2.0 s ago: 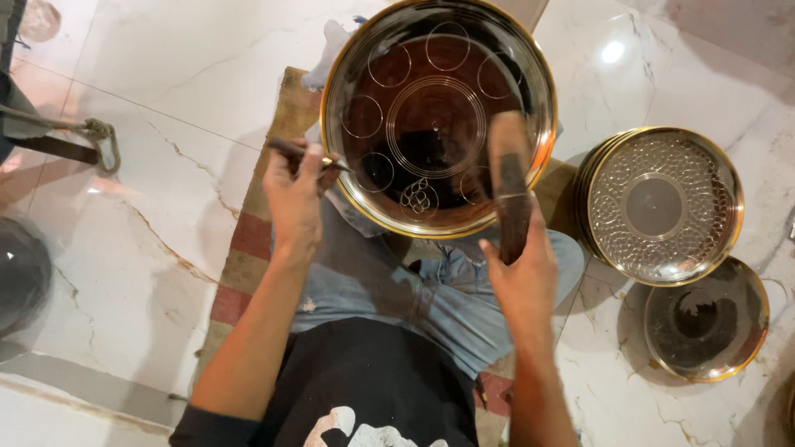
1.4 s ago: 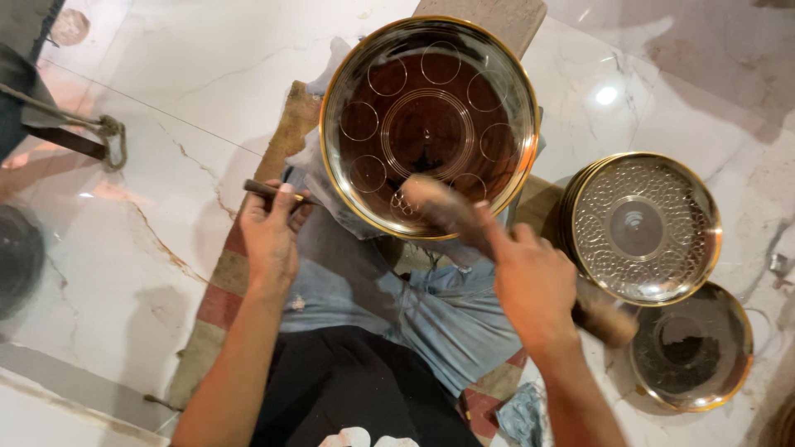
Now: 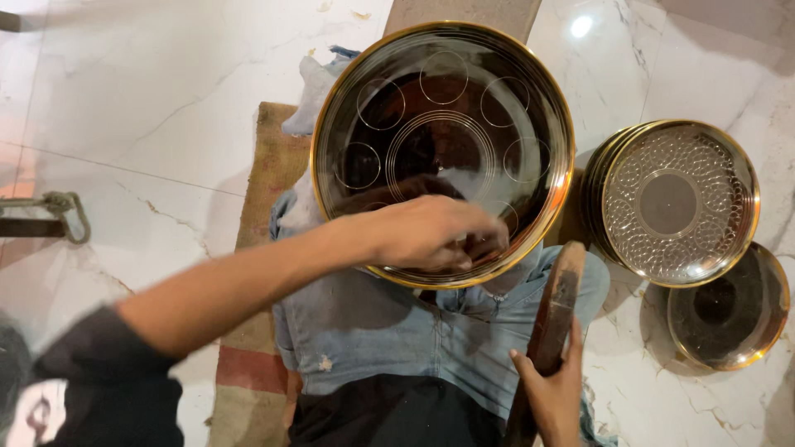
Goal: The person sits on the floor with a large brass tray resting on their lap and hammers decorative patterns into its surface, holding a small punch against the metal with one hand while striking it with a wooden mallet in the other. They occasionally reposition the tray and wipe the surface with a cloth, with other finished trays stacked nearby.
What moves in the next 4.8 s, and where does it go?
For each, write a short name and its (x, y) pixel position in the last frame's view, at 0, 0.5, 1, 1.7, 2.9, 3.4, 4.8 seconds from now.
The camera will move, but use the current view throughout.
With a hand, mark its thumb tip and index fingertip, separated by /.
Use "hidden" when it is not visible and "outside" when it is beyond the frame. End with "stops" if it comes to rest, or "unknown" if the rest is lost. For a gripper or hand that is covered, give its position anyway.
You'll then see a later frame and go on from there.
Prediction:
small metal punch: (475, 242) (476, 293) (476, 274) (395, 228) (437, 220) (474, 261) (382, 227)
long wooden mallet: (547, 338) (546, 366) (554, 364) (527, 224) (548, 224) (595, 310) (459, 176)
left hand: (463, 263)/(500, 243) (450, 298)/(495, 301) (451, 284)/(492, 278) (415, 236)/(394, 211) (442, 243)/(448, 211) (454, 278)/(482, 260) (397, 231)/(379, 216)
right hand: (515, 353)/(577, 320) (508, 376)/(549, 360) (511, 370)/(548, 343) (546, 263)/(556, 195) (564, 249)/(575, 177) (528, 332)/(558, 322) (537, 217)/(460, 147)

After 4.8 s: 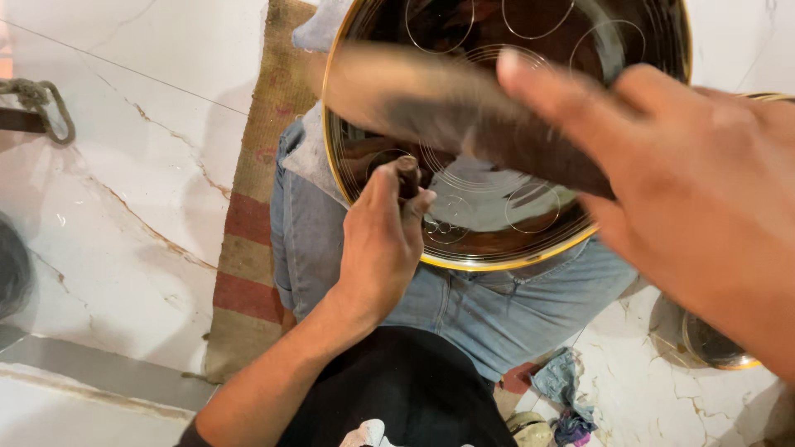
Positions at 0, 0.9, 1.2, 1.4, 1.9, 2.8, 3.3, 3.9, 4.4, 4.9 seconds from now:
small metal punch: (409, 183) (255, 156) (328, 144) (477, 187) (514, 249) (422, 187) (429, 172) (474, 177) (498, 214) (499, 258)
long wooden mallet: (522, 137) (618, 248) (637, 249) (702, 289) (644, 354) (616, 176) (599, 153) (623, 160) (580, 262) (557, 329)
left hand: (427, 190)/(407, 169) (277, 156)/(244, 134) (367, 157)/(336, 122) (489, 221)/(517, 170) (487, 268)/(544, 257) (444, 194)/(422, 165) (451, 184)/(437, 158) (473, 200)/(480, 171) (483, 236)/(502, 210) (473, 268)/(499, 263)
right hand: (610, 207)/(535, 97) (622, 252)/(551, 194) (639, 263)/(613, 200) (615, 271)/(722, 254) (559, 333)/(618, 332) (607, 222)/(668, 122) (607, 193)/(559, 62) (602, 230)/(633, 126) (558, 295)/(613, 248) (505, 324)/(563, 309)

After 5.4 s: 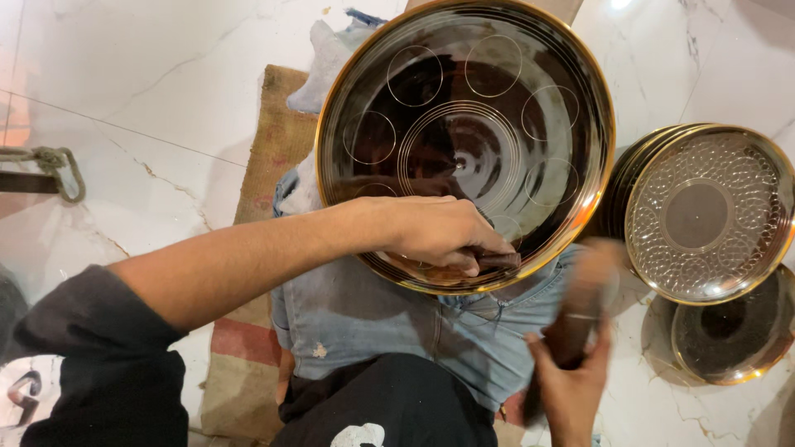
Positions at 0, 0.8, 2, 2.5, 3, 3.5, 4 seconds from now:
small metal punch: (493, 261) (448, 208) (440, 210) (485, 251) (500, 229) (494, 253) (450, 212)
long wooden mallet: (571, 329) (583, 242) (567, 191) (601, 306) (605, 354) (604, 335) (611, 201)
left hand: (474, 275)/(515, 255) (452, 224)/(452, 192) (444, 230)/(447, 197) (468, 267)/(490, 247) (490, 246)/(528, 215) (471, 266)/(511, 246) (446, 233)/(465, 200)
right hand: (532, 338)/(587, 317) (587, 273)/(595, 196) (597, 247)/(560, 169) (539, 314)/(585, 286) (534, 339)/(572, 331) (554, 324)/(622, 296) (601, 256)/(631, 170)

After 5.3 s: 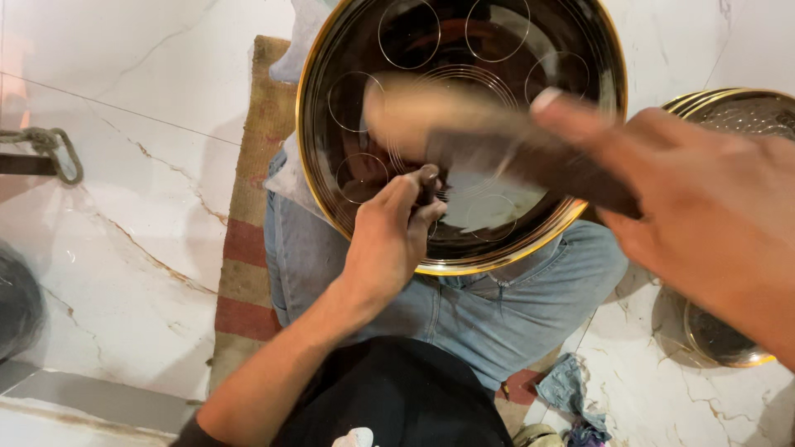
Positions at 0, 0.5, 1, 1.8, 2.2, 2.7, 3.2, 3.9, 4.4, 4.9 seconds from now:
small metal punch: (426, 187) (485, 212) (489, 170) (492, 207) (441, 173) (397, 195) (395, 210) (453, 189) (482, 202) (493, 211)
long wooden mallet: (547, 161) (587, 236) (602, 293) (645, 266) (581, 165) (546, 151) (495, 173) (590, 207) (643, 248) (593, 290)
left hand: (438, 205)/(432, 179) (464, 223)/(490, 203) (489, 203)/(517, 167) (464, 218)/(515, 203) (441, 197)/(449, 159) (419, 197)/(395, 179) (417, 200)/(395, 189) (461, 203)/(469, 173) (472, 226)/(483, 199) (476, 237)/(525, 208)
right hand: (600, 195)/(557, 103) (585, 271)/(638, 212) (552, 321)/(604, 296) (571, 289)/(624, 251) (617, 227)/(598, 147) (627, 195)/(550, 102) (565, 184)/(459, 99) (631, 261)/(608, 167) (585, 271)/(645, 229) (541, 320)/(607, 295)

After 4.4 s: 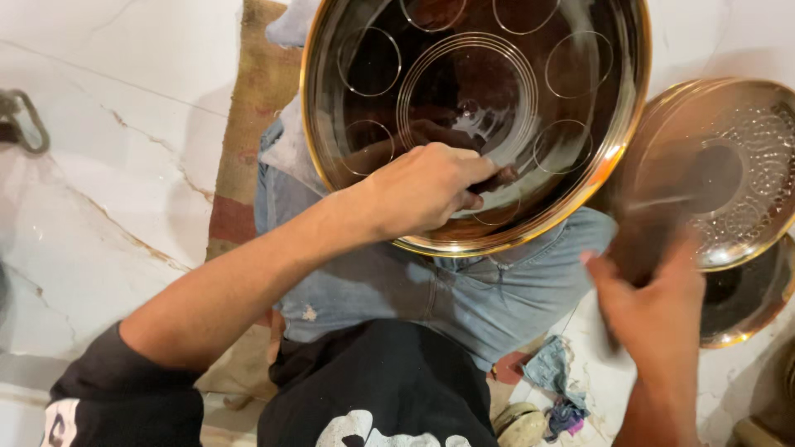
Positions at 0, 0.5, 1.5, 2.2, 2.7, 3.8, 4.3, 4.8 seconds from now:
small metal punch: (489, 181) (502, 190) (468, 142) (396, 173) (396, 167) (405, 106) (498, 163) (502, 204)
long wooden mallet: (646, 230) (588, 271) (659, 120) (535, 151) (477, 107) (619, 161) (650, 265) (553, 271)
left hand: (478, 205)/(490, 178) (483, 217)/(535, 188) (462, 166)/(476, 124) (424, 171)/(400, 164) (424, 167)/(398, 160) (447, 134)/(440, 100) (478, 182)/(521, 151) (482, 201)/(522, 197)
right hand: (588, 253)/(648, 211) (536, 301)/(601, 276) (632, 217)/(704, 138) (604, 185)/(501, 101) (596, 181)/(505, 64) (626, 233)/(692, 149) (603, 266)/(733, 241) (515, 317)/(578, 282)

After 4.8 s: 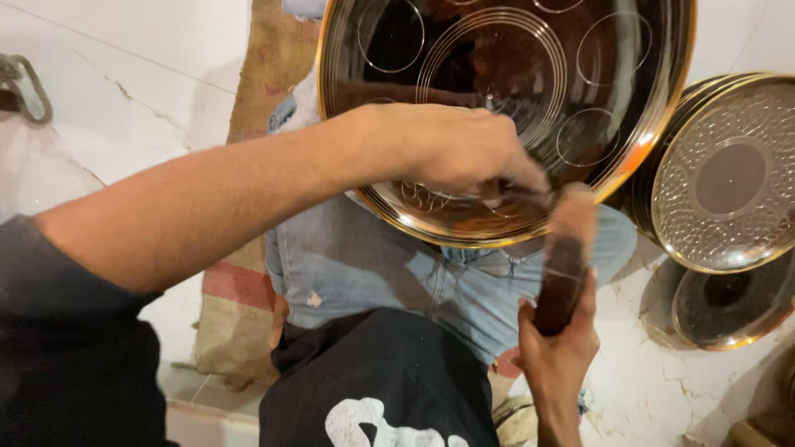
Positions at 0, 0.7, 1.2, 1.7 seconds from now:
small metal punch: (519, 195) (482, 120) (264, 111) (338, 204)
long wooden mallet: (563, 267) (617, 159) (612, 223) (674, 189)
left hand: (498, 191)/(540, 189) (469, 149)/(492, 119) (289, 109)/(273, 80) (363, 203)/(351, 176)
right hand: (521, 312)/(588, 279) (627, 230)/(661, 134) (539, 238)/(611, 204) (590, 206)/(673, 175)

